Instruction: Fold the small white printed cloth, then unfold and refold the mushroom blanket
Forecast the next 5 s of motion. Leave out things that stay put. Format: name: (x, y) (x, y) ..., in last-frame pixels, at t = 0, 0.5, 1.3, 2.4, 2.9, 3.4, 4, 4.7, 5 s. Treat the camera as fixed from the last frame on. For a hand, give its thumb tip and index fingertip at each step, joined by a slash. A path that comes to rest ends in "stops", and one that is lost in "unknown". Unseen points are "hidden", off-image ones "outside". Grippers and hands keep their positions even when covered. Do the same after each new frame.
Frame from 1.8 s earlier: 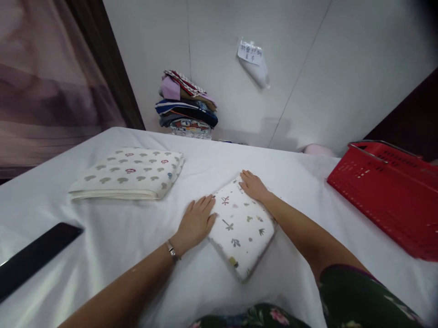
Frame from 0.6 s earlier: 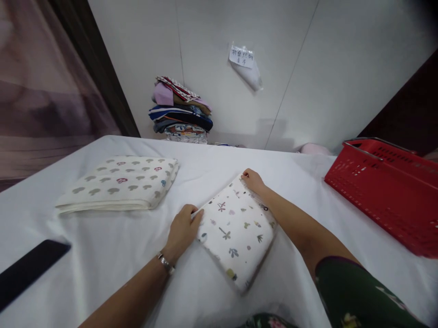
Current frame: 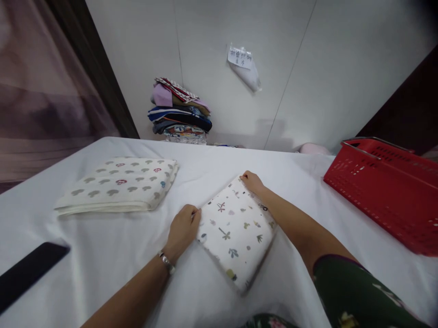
small white printed cloth: (237, 231) (237, 228) (248, 223) (239, 226) (243, 222) stops
left hand: (199, 211)/(197, 217) (200, 211)/(197, 218) (220, 223)/(218, 208) (186, 227)/(188, 221) (190, 229)/(191, 220) (189, 230)/(192, 228) (192, 231)/(192, 230) (190, 226)/(188, 229) (191, 227)/(191, 225)
right hand: (242, 177)/(242, 178) (230, 197)/(230, 184) (236, 232)/(235, 212) (267, 213)/(266, 201) (216, 250)/(211, 240) (219, 252)/(211, 243) (215, 260)/(211, 246) stops

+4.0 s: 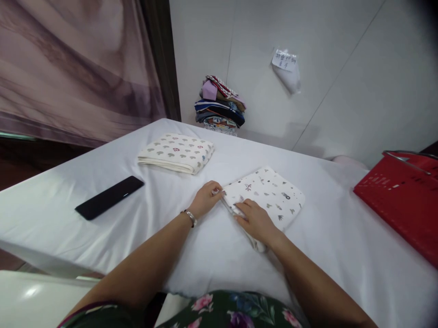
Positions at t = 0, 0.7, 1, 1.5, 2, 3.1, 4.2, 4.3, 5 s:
small white printed cloth: (265, 200) (264, 199) (265, 200) (265, 201) (264, 199) (260, 208) stops
right hand: (238, 216)/(235, 207) (238, 216)/(235, 208) (238, 217)/(235, 208) (238, 217)/(235, 209) (246, 231)/(246, 224) (247, 181)/(244, 183) (245, 178)/(241, 179) (247, 178)/(244, 179) (252, 176)/(248, 176)

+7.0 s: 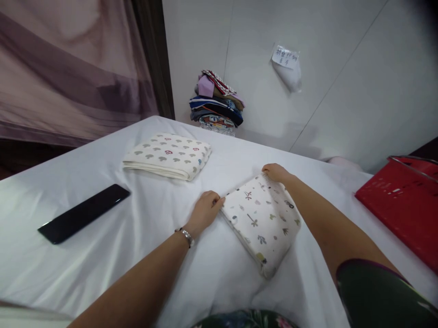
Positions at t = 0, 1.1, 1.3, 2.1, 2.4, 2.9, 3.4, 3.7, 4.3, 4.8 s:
small white printed cloth: (262, 221) (261, 223) (261, 221) (267, 213) (266, 213) stops
left hand: (223, 199)/(218, 207) (223, 199)/(218, 206) (222, 198)/(218, 207) (222, 198)/(218, 206) (221, 198)/(218, 207) (222, 198)/(217, 207) (223, 198)/(219, 205) (223, 196)/(219, 201) (240, 192)/(231, 193) (241, 190)/(232, 191)
right hand: (266, 172)/(262, 173) (256, 175)/(254, 170) (248, 183)/(246, 177) (225, 210)/(226, 191) (221, 220)/(223, 194) (224, 246)/(221, 215) (249, 281)/(240, 252) (294, 255)/(286, 238) (295, 230)/(297, 223) (294, 214)/(295, 219)

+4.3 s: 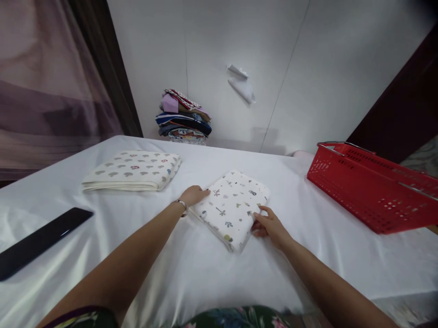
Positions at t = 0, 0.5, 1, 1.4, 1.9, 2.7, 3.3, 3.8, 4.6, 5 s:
left hand: (209, 192)/(203, 196) (209, 190)/(203, 194) (204, 210)/(199, 214) (204, 199)/(196, 198) (202, 202)/(203, 205) (203, 202)/(200, 205) (207, 198)/(203, 201) (210, 195)/(205, 199) (215, 185)/(210, 189) (215, 181)/(211, 183)
right hand: (254, 212)/(259, 207) (257, 201)/(258, 206) (252, 195)/(256, 197) (220, 210)/(218, 197) (208, 214)/(205, 203) (200, 237)/(195, 221) (193, 260)/(187, 226) (197, 258)/(192, 227) (210, 252)/(201, 225) (243, 200)/(241, 188)

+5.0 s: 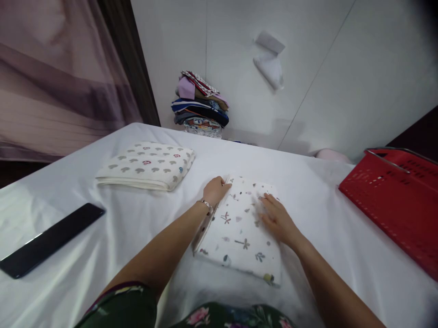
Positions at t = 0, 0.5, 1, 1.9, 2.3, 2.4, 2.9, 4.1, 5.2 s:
small white printed cloth: (242, 225) (242, 226) (241, 225) (240, 208) (241, 206) (242, 206) (243, 204) (240, 208) (243, 206)
left hand: (230, 185)/(225, 187) (230, 181)/(225, 184) (232, 177)/(228, 181) (234, 170)/(223, 166) (225, 195)/(217, 186) (222, 204)/(215, 198) (216, 208)/(211, 211) (217, 217)/(210, 214) (220, 214)/(208, 204)
right hand: (262, 215)/(260, 198) (266, 195)/(270, 184) (266, 189)/(267, 183) (264, 180)/(268, 172) (254, 230)/(250, 216) (251, 244)/(245, 227) (249, 257)/(239, 235) (216, 201)/(217, 188) (275, 238)/(281, 221)

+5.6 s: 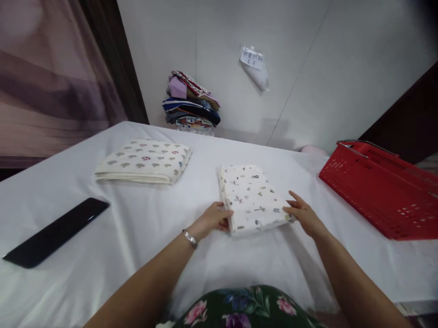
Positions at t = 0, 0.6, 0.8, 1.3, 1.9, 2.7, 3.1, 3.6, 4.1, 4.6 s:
left hand: (232, 210)/(224, 205) (230, 213)/(228, 213) (221, 199)/(220, 200) (221, 177)/(220, 175) (219, 175)/(220, 175) (225, 173)/(222, 173) (225, 171)/(221, 172) (225, 183)/(223, 187) (228, 194)/(225, 198) (228, 195)/(226, 199)
right hand: (283, 208)/(286, 194) (243, 240)/(237, 219) (242, 242)/(236, 221) (244, 242)/(236, 226) (244, 243)/(236, 228) (243, 243)/(235, 225) (243, 243)/(235, 226) (245, 239)/(240, 219) (236, 215)/(237, 211) (241, 208)/(238, 208)

